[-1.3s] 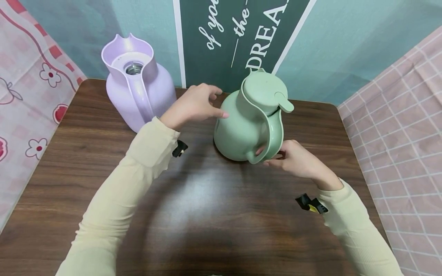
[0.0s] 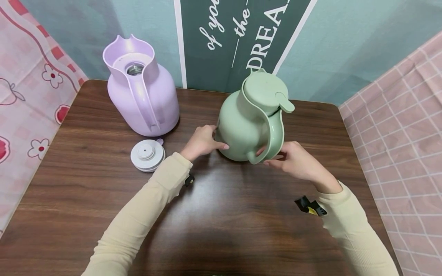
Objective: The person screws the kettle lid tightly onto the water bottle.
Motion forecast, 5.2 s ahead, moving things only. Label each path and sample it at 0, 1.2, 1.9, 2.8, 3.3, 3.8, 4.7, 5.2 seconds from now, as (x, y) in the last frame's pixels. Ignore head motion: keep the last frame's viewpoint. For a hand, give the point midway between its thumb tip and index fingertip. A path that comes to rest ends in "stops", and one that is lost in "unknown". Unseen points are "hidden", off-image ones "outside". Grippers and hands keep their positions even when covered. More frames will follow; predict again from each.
green thermos kettle: (251, 120) (251, 119) (251, 119) (256, 117) (261, 113) (266, 112) (273, 109) (276, 107)
left hand: (227, 137) (229, 135) (230, 135) (235, 133) (239, 131) (244, 128) (251, 126) (254, 124)
right hand: (266, 162) (265, 161) (265, 161) (271, 157) (276, 153) (279, 150) (287, 146) (290, 144)

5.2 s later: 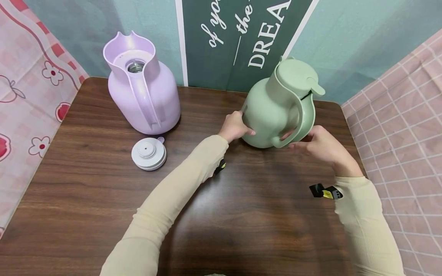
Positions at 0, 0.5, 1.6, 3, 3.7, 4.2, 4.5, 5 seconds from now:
green thermos kettle: (278, 106) (282, 103) (286, 99) stops
right hand: (292, 143) (294, 141) (298, 135) (300, 129) (301, 129) (302, 129) (301, 130) (303, 139)

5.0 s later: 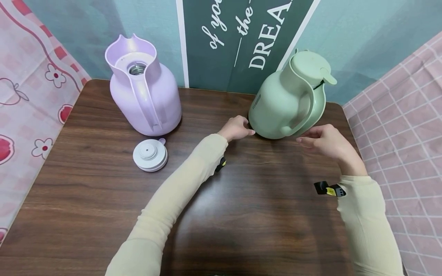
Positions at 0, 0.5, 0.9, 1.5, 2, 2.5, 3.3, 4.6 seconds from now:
left hand: (256, 126) (249, 134) (238, 135) (229, 140) (217, 139) (205, 138) (173, 137) (158, 123)
right hand: (304, 140) (291, 146) (280, 154) (269, 158) (263, 158) (258, 160) (251, 161) (242, 167)

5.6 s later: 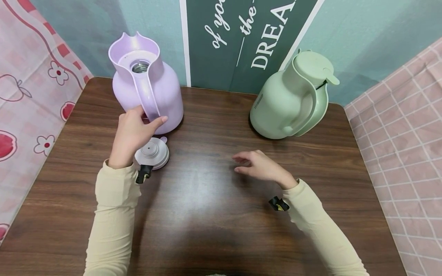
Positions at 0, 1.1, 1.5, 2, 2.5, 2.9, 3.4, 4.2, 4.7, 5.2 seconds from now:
purple thermos kettle: (146, 84) (146, 84) (147, 85) (146, 84) (146, 85) (147, 85) (150, 86) (158, 88) (166, 89) (173, 91)
left hand: (162, 118) (160, 115) (161, 115) (159, 116) (162, 116) (163, 115) (164, 116) (170, 120) (178, 122) (184, 126)
right hand: (238, 165) (229, 162) stops

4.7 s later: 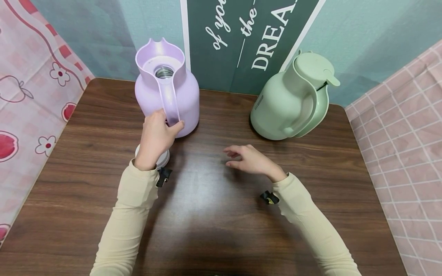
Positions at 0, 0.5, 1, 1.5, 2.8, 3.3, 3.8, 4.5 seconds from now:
purple thermos kettle: (167, 90) (173, 92) (180, 96) (187, 100) (207, 110) (213, 113) (219, 115) (221, 116)
left hand: (179, 123) (185, 127) (190, 133) (197, 139) (215, 153) (221, 157) (228, 158) (230, 161)
right hand: (229, 158) (228, 151) (227, 144) (227, 141) (234, 128) (239, 130) (244, 132) (245, 133)

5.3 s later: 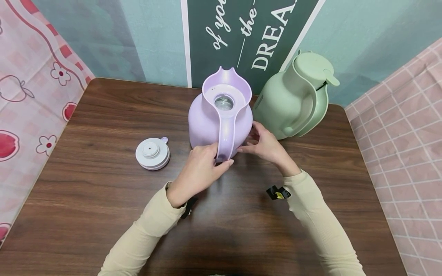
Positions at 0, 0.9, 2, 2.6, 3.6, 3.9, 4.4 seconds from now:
left hand: (231, 161) (229, 161) (213, 163) (202, 162) (182, 157) (172, 154) (164, 147)
right hand: (246, 136) (245, 156) (231, 163) (225, 163) (223, 165) stops

